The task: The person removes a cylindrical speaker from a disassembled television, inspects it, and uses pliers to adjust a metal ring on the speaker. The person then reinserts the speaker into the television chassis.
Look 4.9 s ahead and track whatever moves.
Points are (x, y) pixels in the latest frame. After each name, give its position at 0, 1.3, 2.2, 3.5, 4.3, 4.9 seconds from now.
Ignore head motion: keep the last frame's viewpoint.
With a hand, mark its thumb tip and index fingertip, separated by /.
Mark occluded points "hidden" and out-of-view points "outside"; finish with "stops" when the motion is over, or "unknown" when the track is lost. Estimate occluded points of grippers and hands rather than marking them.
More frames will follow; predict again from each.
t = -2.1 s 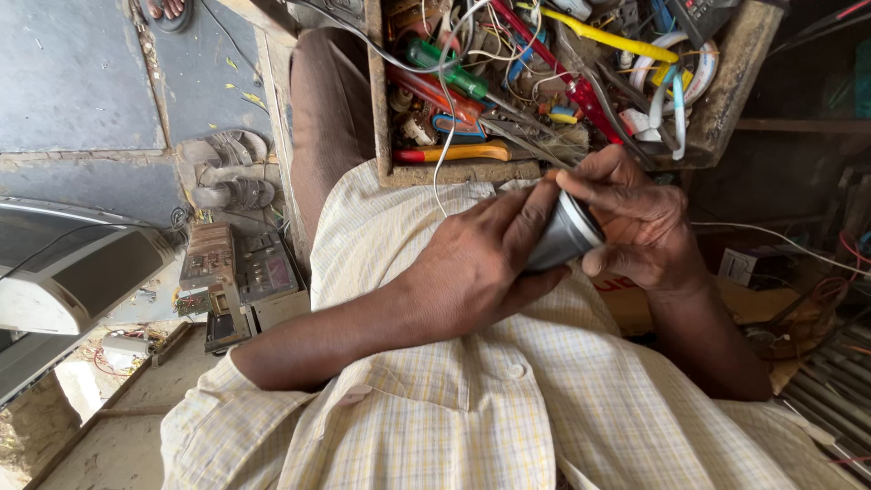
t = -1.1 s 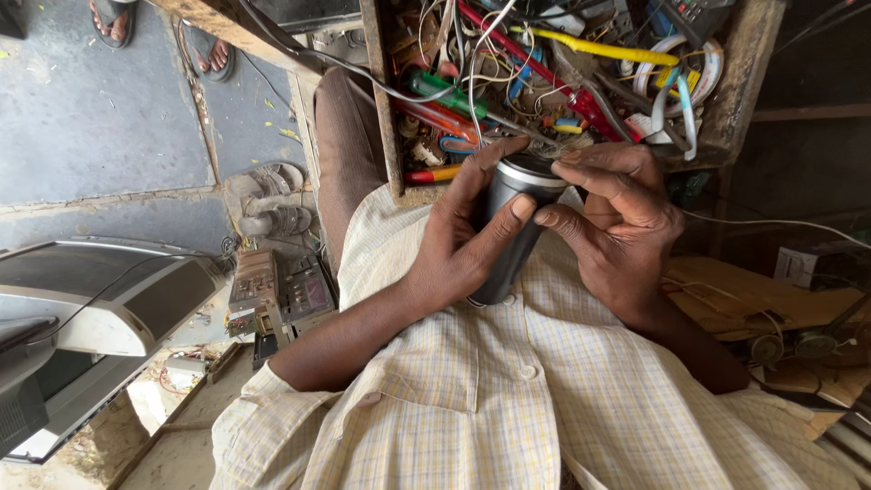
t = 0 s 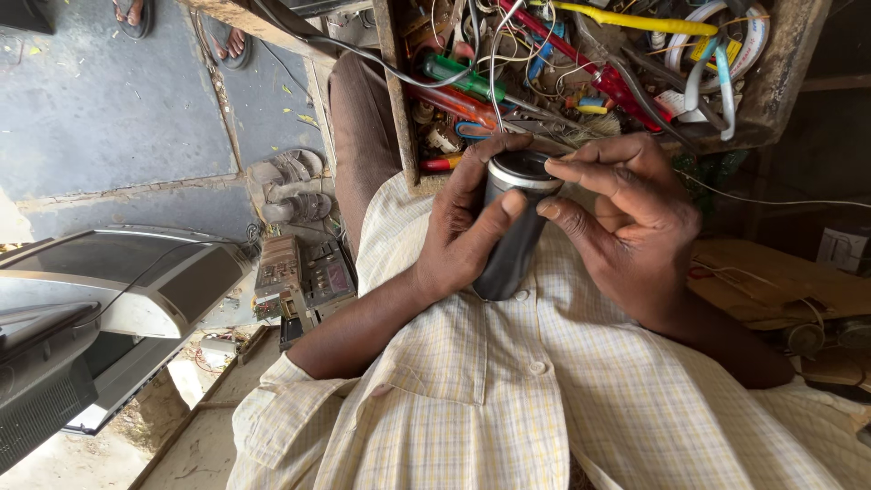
black cylindrical speaker with silver ring: (513, 225) (517, 239) (544, 208) (563, 207) (529, 147) (518, 169)
left hand: (517, 199)/(518, 142) (529, 214)/(529, 189) (576, 276)/(531, 143) (605, 231)/(576, 91) (588, 228)/(479, 68) (524, 241)/(472, 66)
right hand: (540, 207)/(552, 167) (536, 216)/(553, 199) (555, 233)/(587, 144) (501, 315)/(665, 221) (507, 236)/(570, 141) (527, 205)/(599, 143)

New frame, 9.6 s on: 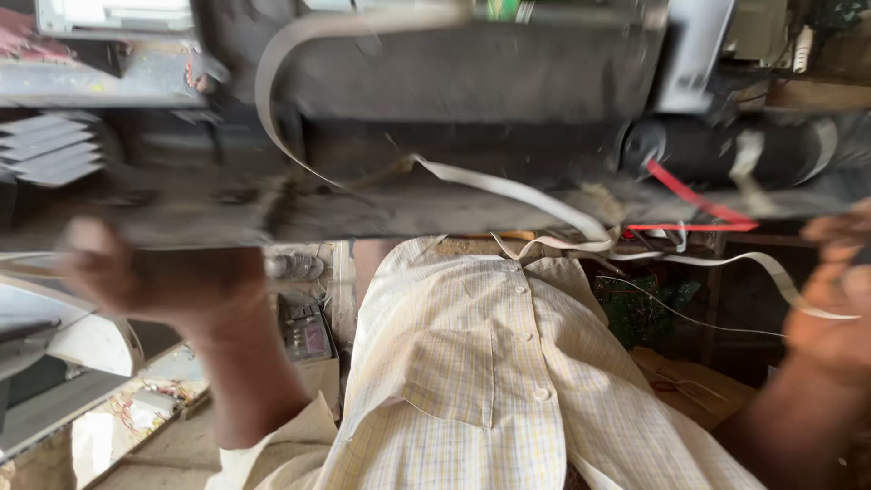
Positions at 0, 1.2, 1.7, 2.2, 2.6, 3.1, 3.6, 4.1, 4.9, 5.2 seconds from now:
black cylindrical speaker with silver ring: hidden (551, 244) (319, 223) (308, 212) (308, 207) (320, 202) (322, 200) (321, 200) (300, 206) (331, 192)
dark plastic television back cover: (435, 136) (425, 155) (408, 152) (420, 141) (443, 137) (426, 142) (399, 167) (362, 175) (349, 178) (403, 139)
black speaker tube with tape strip: (735, 150) hidden (491, 230) (501, 218) (522, 204) (507, 213) (449, 234) (408, 253) (388, 252) hidden
left hand: (96, 223)/(117, 132) (296, 245)/(288, 205) (292, 262)/(275, 210) (307, 234)/(289, 204) (315, 232)/(309, 244) (308, 223)/(293, 204) (312, 221)/(300, 196) (296, 225)/(297, 195) (294, 227)/(289, 195) (320, 214)/(314, 200)
right hand: (829, 271)/outside (553, 299)/(599, 245) (337, 256)/(326, 195) (335, 250)/(311, 190) (350, 235)/(330, 188) (366, 229)/(339, 191) (367, 228)/(347, 197) (381, 226)/(362, 181) (321, 241)/(324, 175) (322, 234)/(284, 147)

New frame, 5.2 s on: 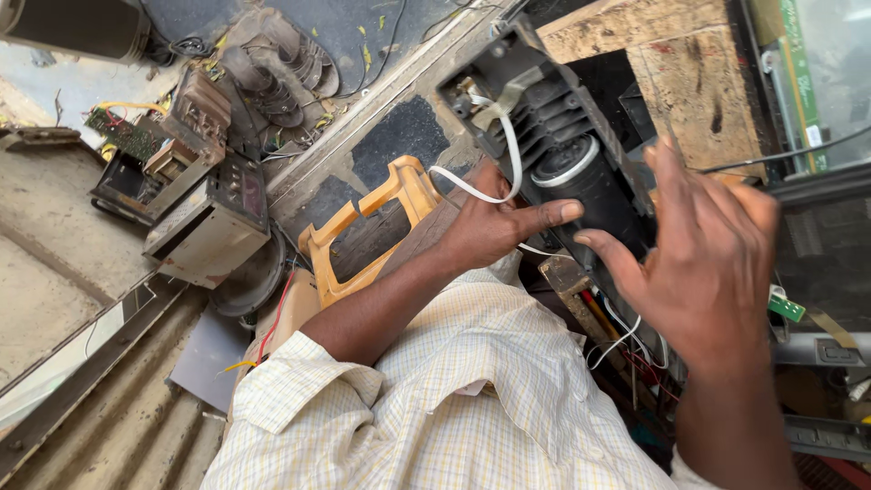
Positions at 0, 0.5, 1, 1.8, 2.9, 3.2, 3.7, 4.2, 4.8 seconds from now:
black cylindrical speaker with silver ring: (592, 195) (592, 186) (591, 186) (600, 200) (601, 196) (600, 195) (599, 197) (597, 198) (534, 171)
dark plastic television back cover: (789, 279) (786, 273) (787, 270) (748, 274) (752, 275) (753, 268) (764, 268) (762, 272) (661, 258)
black speaker tube with tape strip: hidden hidden hidden (722, 367) (723, 363) (722, 364) (720, 365) (731, 384) (722, 380)
small round silver-rimmed speaker driver: hidden hidden hidden (756, 402) (749, 389) (760, 393) (726, 376) hidden hidden
left hand: (572, 208)/(540, 166) (572, 206)/(550, 147) (569, 198)/(542, 195) (595, 218)/(578, 194) (600, 218)/(578, 168) (597, 219)/(575, 166) (606, 215)/(594, 175) (602, 220)/(592, 216) (488, 199)/(501, 186)
right hand: (584, 244)/(667, 149) (580, 240)/(637, 142) (585, 207)/(634, 165) (612, 271)/(637, 247) (617, 270)/(638, 239) (616, 269)/(641, 237) (619, 266)/(643, 243) (638, 275)/(651, 260) (783, 444)/(837, 478)

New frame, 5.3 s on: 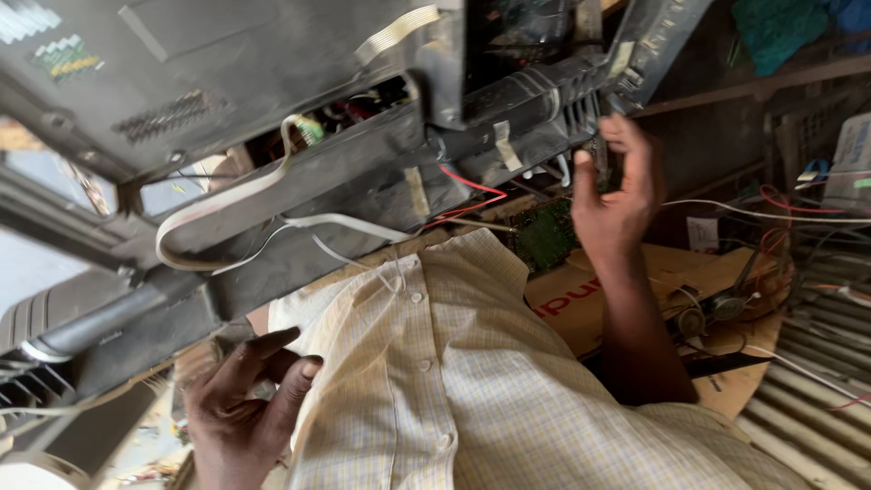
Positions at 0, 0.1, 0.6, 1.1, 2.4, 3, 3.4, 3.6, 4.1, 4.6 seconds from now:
black speaker tube with tape strip: (497, 139) (497, 139) (499, 138) (500, 139) (506, 131) (504, 122) (498, 121) (507, 124) (504, 126) (502, 138)
small round silver-rimmed speaker driver: hidden hidden (559, 107) (562, 105) (558, 94) (557, 87) (551, 85) (556, 87) (558, 84) (555, 95)
left hand: (316, 359)/(294, 332) (363, 325)/(327, 281) (491, 192)/(441, 148) (490, 168)/(428, 153) (506, 134)/(438, 148) (522, 160)/(502, 145) (523, 131)/(471, 154) (533, 131)/(471, 141) (527, 157)/(461, 156) (524, 166)/(461, 152)
right hand: (586, 151)/(615, 115) (574, 145)/(601, 111) (545, 131)/(571, 101) (530, 137)/(568, 97) (529, 141)/(568, 94) (522, 135)/(569, 85) (520, 131)/(565, 78) (516, 132)/(571, 76) (513, 140)/(580, 63) (534, 151)/(574, 83)

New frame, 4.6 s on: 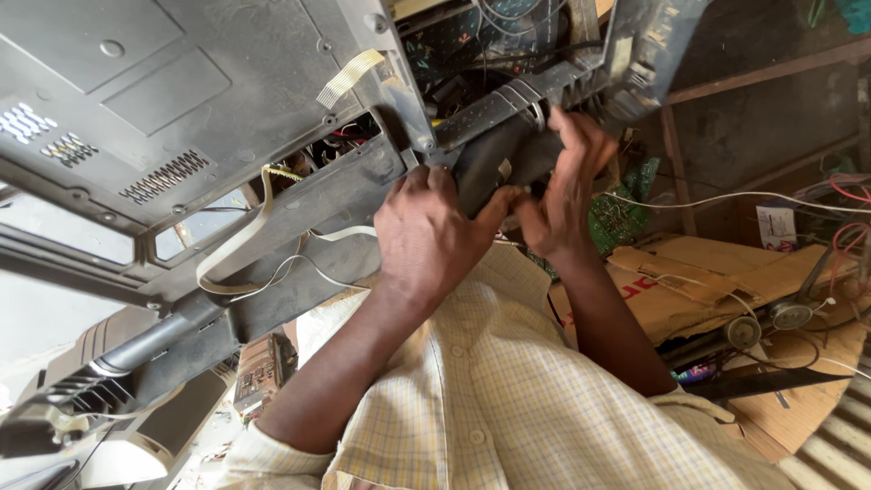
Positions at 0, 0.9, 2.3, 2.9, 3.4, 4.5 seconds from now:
black speaker tube with tape strip: (493, 161) (496, 187) (445, 194) (428, 221) (414, 314) (353, 283)
small round silver-rimmed speaker driver: (539, 117) hidden (539, 146) (511, 167) (427, 252) (299, 196)
left hand: (508, 192)/(446, 181) (519, 206)/(475, 206) (437, 226)/(413, 204) (418, 267)/(385, 213) (429, 332)/(414, 198) (267, 247)/(311, 158)
right hand: (521, 175)/(560, 103) (521, 144)/(558, 88) (535, 164)/(547, 127) (509, 201)/(500, 211) (464, 275)/(470, 300) (572, 207)/(565, 197)

